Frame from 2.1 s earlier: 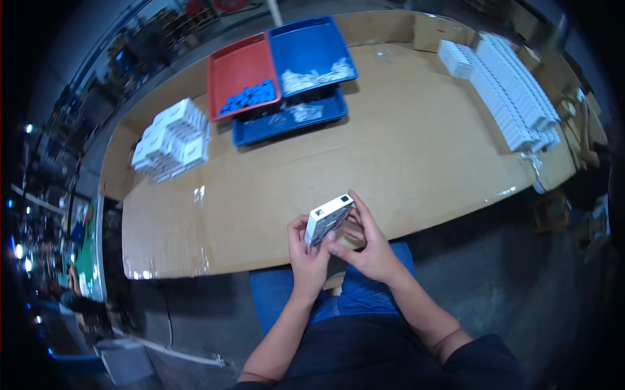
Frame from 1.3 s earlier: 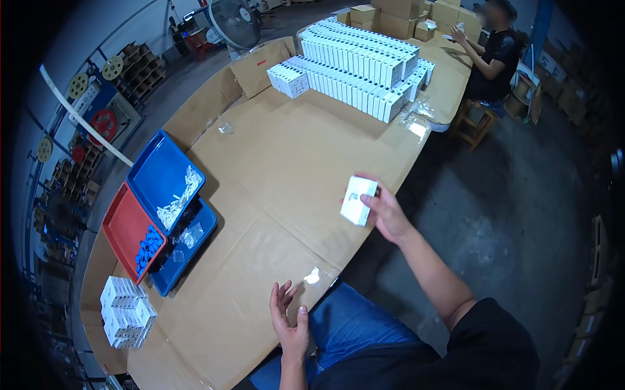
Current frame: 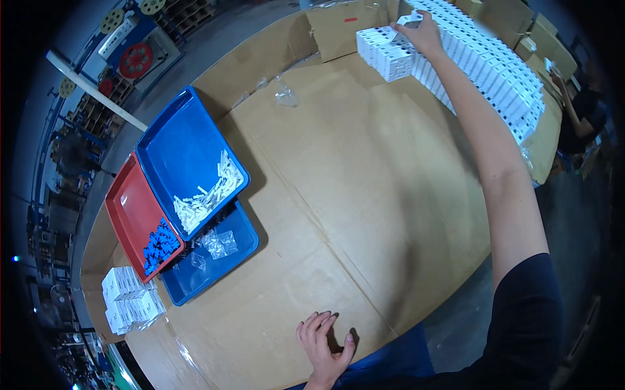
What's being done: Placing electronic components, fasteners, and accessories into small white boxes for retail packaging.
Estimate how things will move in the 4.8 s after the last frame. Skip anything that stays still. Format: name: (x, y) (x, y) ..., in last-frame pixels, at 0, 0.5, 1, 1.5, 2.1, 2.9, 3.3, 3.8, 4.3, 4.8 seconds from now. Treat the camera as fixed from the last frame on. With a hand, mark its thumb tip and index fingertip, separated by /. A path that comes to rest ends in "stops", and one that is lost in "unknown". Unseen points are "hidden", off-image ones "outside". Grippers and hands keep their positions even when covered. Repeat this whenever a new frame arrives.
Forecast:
white plastic terminal box: (407, 25) (388, 14) stops
left hand: (347, 335)/(331, 320) (353, 338)/(339, 321) (354, 337)/(340, 319) (358, 327)/(344, 314) (320, 349)/(319, 339) (184, 372)/(179, 370) stops
right hand: (388, 26)/(415, 14) (377, 14)/(396, 1) (378, 17)/(397, 2) (396, 130)/(392, 112) (375, 309)/(370, 305) (129, 317)/(122, 306) (104, 270)/(102, 253) (110, 270)/(113, 250) (112, 272)/(118, 253) (105, 268)/(113, 255)

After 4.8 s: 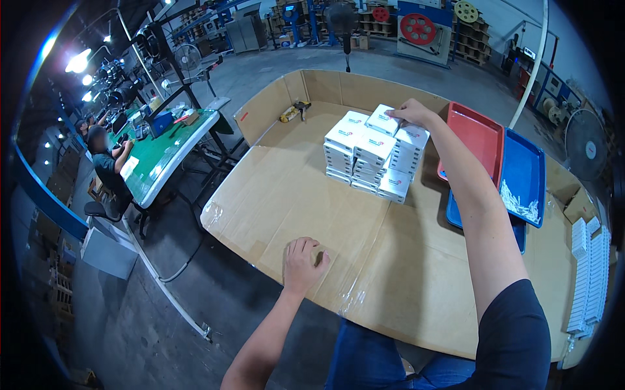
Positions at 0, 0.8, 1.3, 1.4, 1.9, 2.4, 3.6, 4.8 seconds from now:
white box half with moulded interior: (384, 122) (510, 155) (498, 330) (502, 339) (492, 335) (483, 340) (479, 337) (477, 333)
flat white box cover: (384, 118) (506, 161) (503, 332) (506, 342) (497, 336) (488, 342) (484, 338) (482, 333)
left hand: (323, 254)/(317, 246) (317, 251)/(312, 244) (422, 299)/(415, 304) (461, 316)/(455, 329) (476, 322)/(479, 325) (468, 324)/(473, 325) (464, 324)/(465, 325) (467, 326)/(458, 299)
right hand: (385, 115)/(395, 120) (477, 143)/(479, 125) (499, 307)/(489, 294) (498, 317)/(491, 302) (473, 352)/(490, 317) (462, 355)/(478, 321) (472, 357)/(476, 320) (462, 345)/(469, 319)

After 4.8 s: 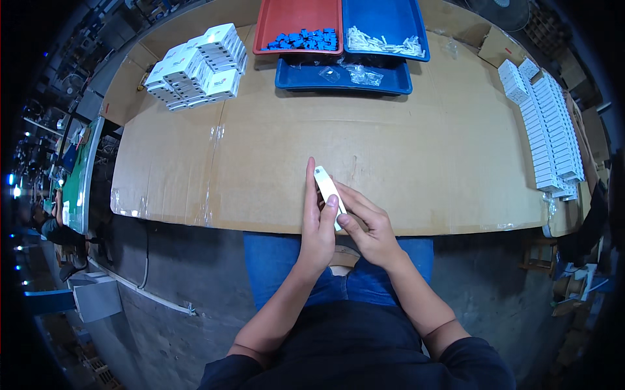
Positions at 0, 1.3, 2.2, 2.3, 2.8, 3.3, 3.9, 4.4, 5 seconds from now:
white box half with moulded interior: (327, 198) (326, 198) (318, 220) (316, 221) (315, 215) (326, 214) (340, 220) (318, 201) (321, 201)
flat white box cover: (333, 196) (333, 196) (325, 219) (325, 219) (325, 213) (337, 211) (351, 220) (329, 199) (331, 200)
left hand: (331, 193)/(312, 163) (339, 214)/(311, 168) (312, 254)/(312, 185) (308, 257)/(311, 187) (308, 239)/(305, 179) (309, 196)/(340, 184) (323, 200)/(357, 199) (318, 197)/(317, 174) (319, 194)/(334, 195)
right hand: (338, 220)/(336, 184) (356, 204)/(338, 187) (323, 231)/(325, 197) (323, 231)/(324, 198) (326, 224)/(326, 193) (332, 245)/(332, 192) (335, 254)/(347, 195) (349, 216)/(344, 182) (340, 221)/(339, 195)

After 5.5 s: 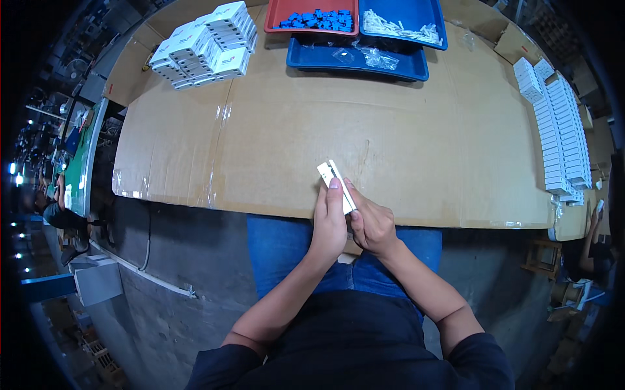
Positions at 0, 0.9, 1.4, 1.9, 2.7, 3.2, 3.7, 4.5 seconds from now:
white box half with moulded interior: (333, 188) (346, 192) (331, 196) (328, 195) (326, 216) (326, 203) (340, 206) (361, 190)
flat white box cover: (343, 186) (354, 191) (339, 197) (337, 196) (334, 214) (336, 201) (350, 206) (372, 189)
left hand: (330, 179)/(346, 183) (343, 198)/(325, 157) (318, 219)/(323, 162) (326, 219)/(316, 160) (320, 239)/(317, 179) (328, 230)/(316, 169) (321, 183)/(355, 176) (350, 200)/(365, 181)
right hand: (352, 208)/(351, 183) (357, 204)/(354, 179) (336, 228)/(345, 189) (352, 213)/(353, 176) (328, 220)/(332, 184) (338, 207)/(332, 184) (338, 237)/(345, 180) (374, 214)/(371, 165)

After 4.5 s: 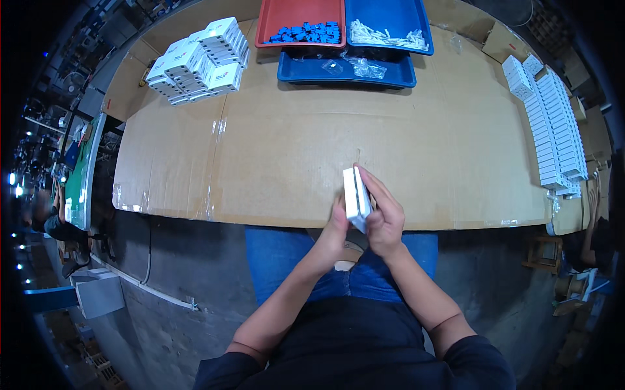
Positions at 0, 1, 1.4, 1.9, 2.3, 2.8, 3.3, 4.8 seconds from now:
white box half with moulded interior: (353, 198) (334, 201) (335, 202) (344, 200) (326, 198) (322, 199) (312, 206) (318, 204)
flat white box cover: (363, 196) (343, 199) (344, 201) (352, 197) (337, 200) (330, 201) (326, 205) (331, 204)
left hand: (343, 207)/(357, 188) (332, 196)/(344, 191) (331, 196)/(347, 197) (352, 229)/(327, 165) (317, 198)/(325, 171) (311, 214)/(312, 168) (302, 217)/(307, 175) (322, 227)/(307, 175)
right hand: (365, 219)/(361, 173) (352, 220)/(350, 193) (351, 223)/(351, 196) (355, 203)/(347, 187) (331, 229)/(339, 190) (330, 230)/(335, 198) (331, 232)/(331, 202) (341, 215)/(335, 190)

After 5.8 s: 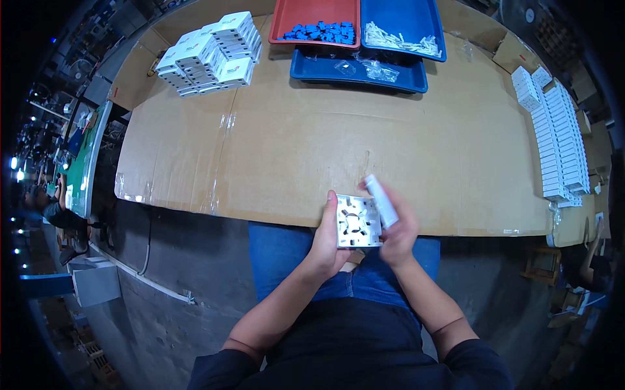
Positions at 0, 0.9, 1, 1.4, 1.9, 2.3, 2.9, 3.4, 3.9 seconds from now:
white box half with moulded interior: (357, 221) (330, 177) (332, 161) (332, 147) stops
flat white box cover: (382, 202) (381, 183) (381, 164) (380, 149) stops
small clear plastic bag: (383, 73) (383, 73) (383, 73) (383, 73) (382, 74) (360, 131) (344, 182) (342, 190) (341, 195)
left hand: (328, 194)/(367, 197) (326, 204)/(334, 189) (330, 189)/(336, 174) (335, 172)/(333, 160) (337, 173)/(327, 148) (332, 150)/(344, 146) (328, 165)/(340, 166) (348, 177)/(353, 163) (360, 196)/(351, 178)
right hand: (376, 236)/(372, 184) (376, 207)/(381, 188) (376, 188)/(381, 172) (398, 89)/(396, 84) (397, 72)/(399, 71) (380, 147)/(381, 147) (346, 196)/(342, 198) (360, 192)/(349, 205) (359, 205)/(354, 190)

